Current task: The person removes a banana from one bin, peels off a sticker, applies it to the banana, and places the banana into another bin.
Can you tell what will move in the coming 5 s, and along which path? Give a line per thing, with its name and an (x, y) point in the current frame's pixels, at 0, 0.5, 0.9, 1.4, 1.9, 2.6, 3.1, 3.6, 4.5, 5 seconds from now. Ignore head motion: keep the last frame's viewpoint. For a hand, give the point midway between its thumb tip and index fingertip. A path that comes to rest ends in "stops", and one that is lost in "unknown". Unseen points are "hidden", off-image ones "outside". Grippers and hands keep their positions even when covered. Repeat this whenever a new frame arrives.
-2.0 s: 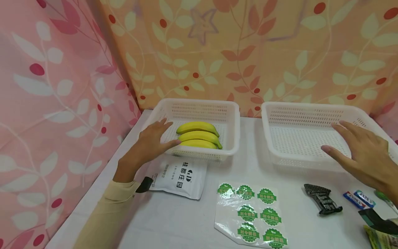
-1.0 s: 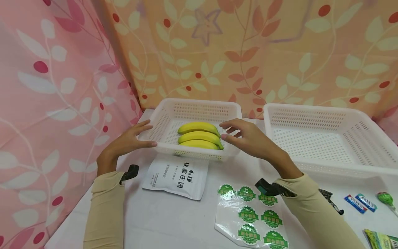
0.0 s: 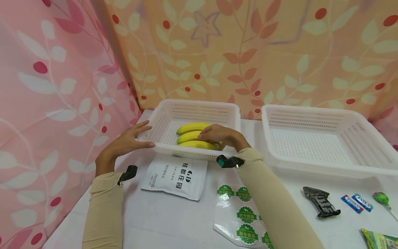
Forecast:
yellow banana: (198, 145) (195, 145) (195, 146) (199, 131) (230, 145) (240, 169) (243, 169) (245, 169) stops
left hand: (152, 135) (152, 135) (152, 135) (152, 135) (152, 135) (153, 134) (211, 159) (232, 194) (232, 193) (235, 191)
right hand: (198, 138) (202, 146) (201, 147) (214, 134) (244, 152) (254, 173) (257, 174) (258, 174) (248, 178) (233, 199)

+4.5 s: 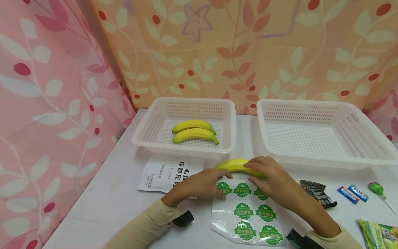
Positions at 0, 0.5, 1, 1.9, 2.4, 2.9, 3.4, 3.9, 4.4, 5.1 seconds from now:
yellow banana: (241, 165) (244, 164) (244, 164) (244, 164) (244, 164) (243, 167) (243, 171) (243, 172) stops
round green sticker: (224, 188) (226, 189) (226, 189) (237, 173) (237, 172) (244, 165) (244, 169) (244, 170) (243, 171) (243, 174)
left hand: (229, 191) (233, 189) (231, 192) (230, 178) (233, 174) (237, 169) (243, 169) (242, 169) (242, 171) (243, 176)
right hand: (246, 175) (231, 197) (232, 198) (241, 180) (244, 173) (251, 168) (251, 171) (251, 172) (244, 173) (244, 176)

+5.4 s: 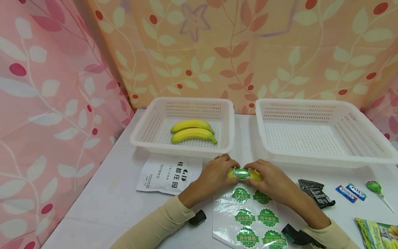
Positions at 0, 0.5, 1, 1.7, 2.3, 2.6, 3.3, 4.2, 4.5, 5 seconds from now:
yellow banana: (242, 174) (246, 175) (247, 178) (278, 174) (308, 125) (303, 129) hidden (286, 149) stops
round green sticker: (241, 174) (244, 173) (245, 177) (279, 173) (310, 124) (302, 127) hidden (295, 147) stops
left hand: (239, 175) (256, 170) (269, 146) (269, 145) (270, 145) (269, 145) (269, 145) (269, 145) (269, 145) (263, 153)
right hand: (245, 175) (251, 180) (251, 180) (290, 177) (318, 131) (312, 134) unknown

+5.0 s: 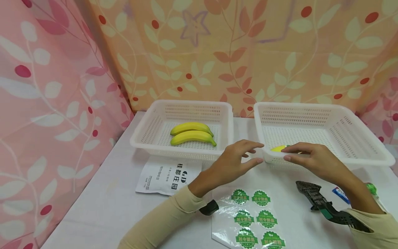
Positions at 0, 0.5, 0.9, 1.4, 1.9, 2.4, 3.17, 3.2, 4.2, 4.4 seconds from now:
yellow banana: (193, 136) (193, 136) (193, 136) (193, 136) (193, 136) (193, 136) (193, 136) (193, 136) (189, 126) (192, 120)
left hand: (262, 154) (190, 137) (144, 131) (140, 136) stops
right hand: (284, 157) (284, 157) (284, 157) (279, 153) (233, 136) (199, 130) (195, 130) (195, 131) (198, 129) (201, 125)

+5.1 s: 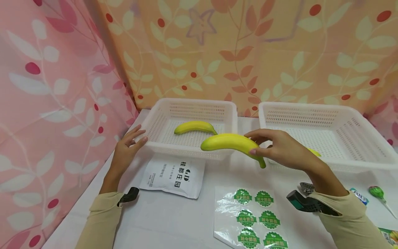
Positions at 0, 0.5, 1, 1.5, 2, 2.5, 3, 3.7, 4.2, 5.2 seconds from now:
yellow banana: (234, 142) (241, 170) stops
round green sticker: (243, 196) (243, 196) (243, 196) (243, 196) (243, 196) (244, 196) (244, 192) (245, 189) (247, 181) (240, 179)
left hand: (144, 134) (144, 134) (154, 133) (220, 185) (239, 201) (237, 201) (239, 195) (240, 191) (237, 194) (236, 180)
right hand: (245, 146) (251, 172) (251, 172) (251, 171) (251, 171) (251, 171) (244, 195) (245, 197) (253, 185) (245, 188)

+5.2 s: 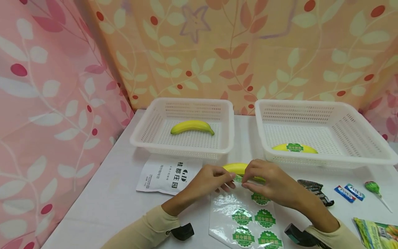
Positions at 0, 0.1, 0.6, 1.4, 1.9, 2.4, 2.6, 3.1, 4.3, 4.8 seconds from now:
yellow banana: (239, 168) (239, 168) (239, 168) (242, 172) (243, 172) (243, 172) (243, 173) (251, 175) (306, 168) (311, 159)
round green sticker: (238, 178) (237, 178) (240, 173) (242, 171) (243, 172) (243, 171) (243, 172) (251, 174) (308, 167) (313, 157)
left hand: (234, 180) (234, 181) (234, 175) (241, 170) (240, 169) (241, 173) (241, 175) (244, 168) (272, 147) (273, 143)
right hand: (244, 187) (242, 188) (247, 176) (249, 174) (243, 175) (242, 174) (242, 175) (253, 178) (314, 168) (317, 158)

